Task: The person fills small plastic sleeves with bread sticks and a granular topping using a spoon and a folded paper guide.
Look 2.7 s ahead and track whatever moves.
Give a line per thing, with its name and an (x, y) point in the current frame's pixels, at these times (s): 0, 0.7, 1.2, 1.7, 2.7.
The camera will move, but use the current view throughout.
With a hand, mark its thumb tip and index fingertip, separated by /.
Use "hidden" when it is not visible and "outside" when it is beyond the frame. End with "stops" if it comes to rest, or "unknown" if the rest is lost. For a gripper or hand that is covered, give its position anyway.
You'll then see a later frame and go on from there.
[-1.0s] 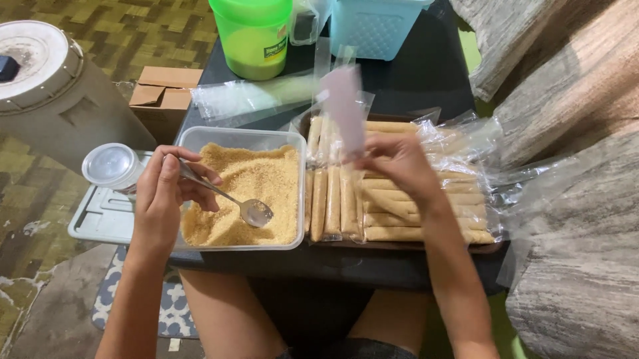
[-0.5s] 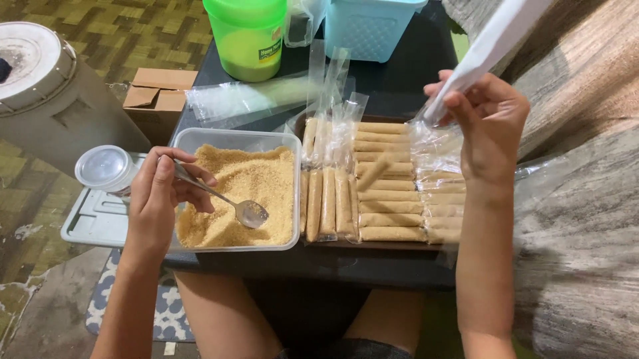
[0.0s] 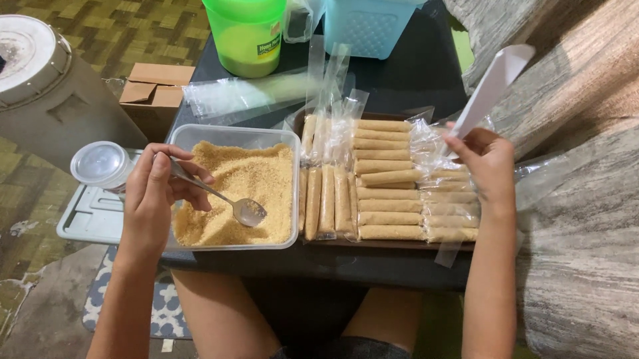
folded white paper guide: (486, 95) (358, 154) (353, 157) (355, 161) (458, 74)
right hand: (446, 136)/(448, 125) (380, 190)/(376, 178) (381, 182)/(379, 174) (385, 182)/(382, 174) (431, 116)/(433, 110)

